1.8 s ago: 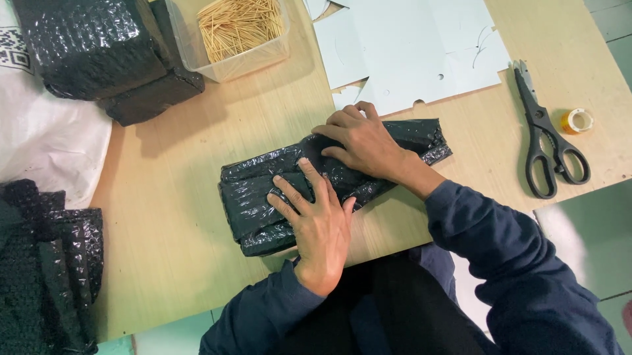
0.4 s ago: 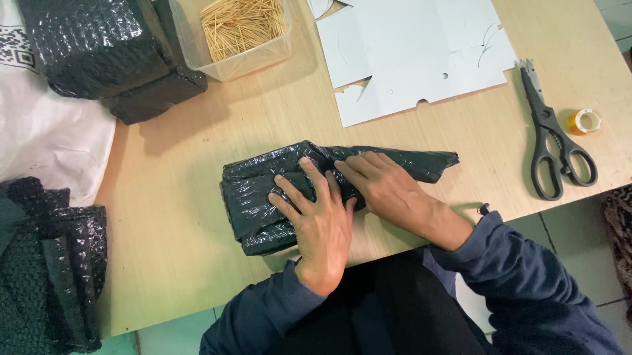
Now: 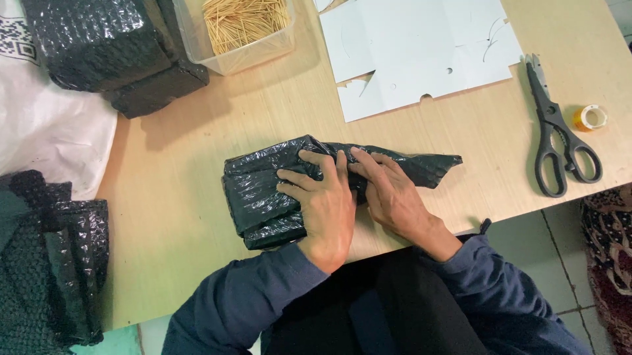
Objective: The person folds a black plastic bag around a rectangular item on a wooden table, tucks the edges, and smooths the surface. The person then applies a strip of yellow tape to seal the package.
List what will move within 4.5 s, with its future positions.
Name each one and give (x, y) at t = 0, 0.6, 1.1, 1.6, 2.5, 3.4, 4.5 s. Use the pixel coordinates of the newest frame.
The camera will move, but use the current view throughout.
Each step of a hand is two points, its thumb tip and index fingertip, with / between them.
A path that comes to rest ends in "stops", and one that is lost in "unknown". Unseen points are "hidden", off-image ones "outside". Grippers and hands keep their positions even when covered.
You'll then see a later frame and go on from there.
package wrapped in black plastic: (281, 191) (282, 189) (283, 190) (281, 189) (265, 167) (272, 149) (274, 146)
left hand: (348, 195)/(333, 149) (348, 188)/(327, 147) (347, 191)/(322, 151) (346, 190)/(324, 150) (308, 196)/(314, 167) (294, 200)/(312, 193) (274, 233)/(302, 224)
right hand: (370, 178)/(352, 150) (377, 179)/(378, 146) (392, 179)/(397, 138) (416, 162)/(420, 138) (359, 157)/(334, 147) (344, 172)/(285, 157) (292, 187)/(281, 160)

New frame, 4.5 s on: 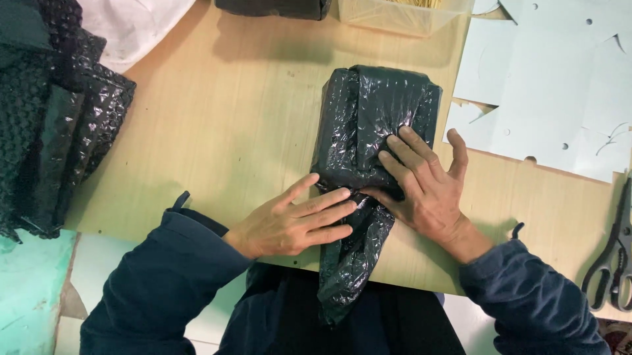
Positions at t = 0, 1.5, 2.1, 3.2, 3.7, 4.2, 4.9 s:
package wrapped in black plastic: (375, 133) (378, 130) (377, 131) (391, 139) (390, 137) (379, 142) (371, 143)
left hand: (326, 223)/(361, 230) (356, 225)/(379, 230) (353, 270)/(373, 234) (390, 221)/(398, 203) (406, 176)/(356, 166) (399, 170)/(361, 144) (398, 153)/(388, 90)
right hand: (362, 184)/(379, 153) (360, 186)/(383, 155) (356, 185)/(383, 156) (420, 236)/(388, 164) (386, 221)/(401, 184) (409, 174)/(407, 173) (384, 107)/(394, 101)

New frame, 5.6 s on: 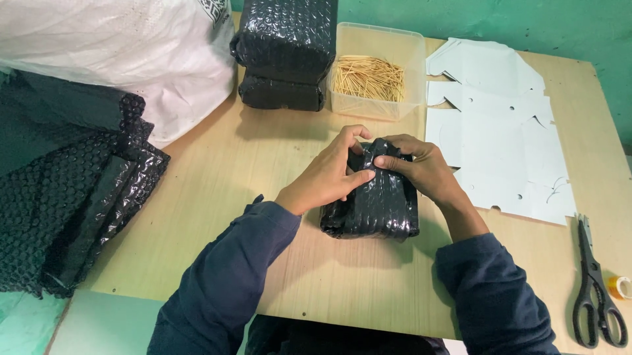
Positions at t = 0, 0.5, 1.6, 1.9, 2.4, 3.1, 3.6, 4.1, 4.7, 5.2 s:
package wrapped in black plastic: (370, 194) (369, 193) (362, 190) (362, 190) (364, 190) (365, 192) (369, 214) stops
left hand: (370, 174)/(369, 135) (372, 171)/(368, 136) (333, 237)/(327, 227) (327, 236)/(324, 227) (322, 232)/(322, 238) (323, 230)/(321, 228) (309, 201)/(311, 185) (327, 269)/(320, 247) (332, 259)/(323, 241) (325, 252)/(322, 250)
right hand: (370, 164)/(378, 161) (361, 154)/(365, 135) (368, 152)/(367, 139) (368, 151)/(366, 139) (368, 152)/(366, 138) (369, 153)/(374, 142) (397, 190)/(415, 188) (404, 192)/(420, 191) (404, 192)/(421, 195) (404, 194)/(410, 177)

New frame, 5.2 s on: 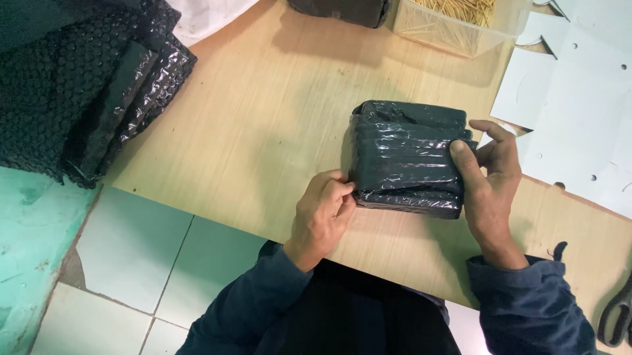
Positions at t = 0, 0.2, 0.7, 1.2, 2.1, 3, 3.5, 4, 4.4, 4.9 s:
package wrapped in black plastic: (409, 158) (406, 158) (411, 157) (419, 152) (407, 144) (409, 159) (406, 158) (395, 156) stops
left hand: (349, 193)/(347, 190) (342, 191)/(347, 183) (449, 228)/(461, 153) (456, 181)/(446, 156) (454, 184)/(445, 155) (437, 219)/(424, 190) (401, 221)/(408, 199) (385, 219)/(398, 198) (380, 213)/(388, 203) (384, 222)/(391, 202)
right hand: (459, 144)/(472, 125) (456, 145)/(467, 127) (450, 146)/(462, 123) (481, 190)/(482, 165) (438, 199)/(446, 198) (423, 231)/(421, 245) (445, 214)/(455, 203) (441, 213)/(432, 207) (404, 223)/(422, 218) (408, 221)/(413, 220)

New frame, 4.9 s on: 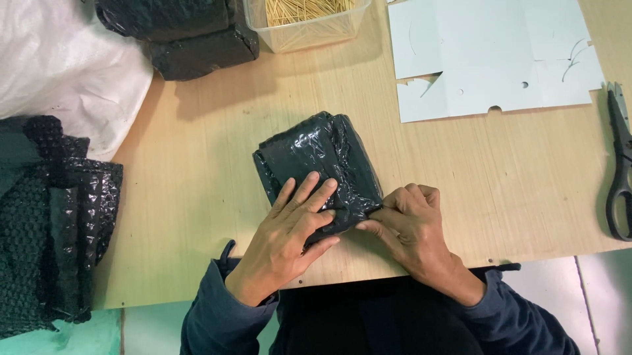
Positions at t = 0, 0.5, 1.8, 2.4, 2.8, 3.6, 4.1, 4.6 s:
package wrapped in black plastic: (318, 176) (315, 176) (313, 182) (313, 182) (315, 182) (329, 187) (348, 180) (348, 181)
left hand: (338, 238)/(330, 220) (336, 234)/(331, 220) (345, 229)/(329, 199) (344, 226)/(326, 219) (339, 230)/(330, 232) (384, 265)/(385, 236) (340, 164)/(347, 140) (334, 145)/(337, 149)
right hand: (360, 225)/(367, 221) (364, 219)/(367, 207) (345, 236)/(336, 227) (344, 233)/(332, 220) (351, 236)/(338, 224) (401, 190)/(384, 192) (406, 155)/(393, 158) (372, 162)/(401, 157)

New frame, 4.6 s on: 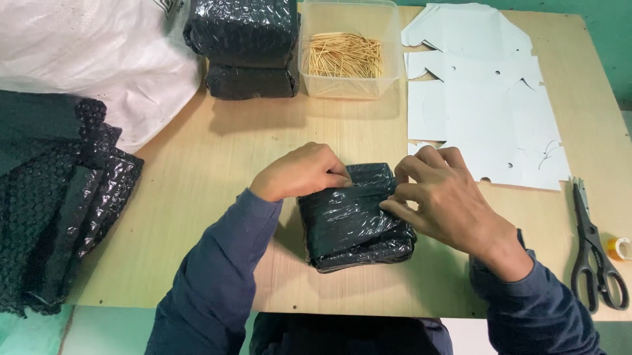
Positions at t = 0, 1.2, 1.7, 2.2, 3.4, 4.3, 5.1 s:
package wrapped in black plastic: (355, 217) (348, 214) (348, 216) (350, 213) (357, 207) stops
left hand: (349, 184)/(349, 188) (325, 189)/(324, 193) (337, 205)/(332, 200) (337, 195)/(323, 199) (396, 236)/(416, 191) (397, 235)/(413, 192) (400, 251)/(411, 191)
right hand: (381, 204)/(405, 204) (377, 203)/(390, 198) (379, 200)/(386, 198) (382, 202)/(384, 193) (404, 250)/(403, 227) (406, 238)/(403, 226) (406, 248)/(401, 227)

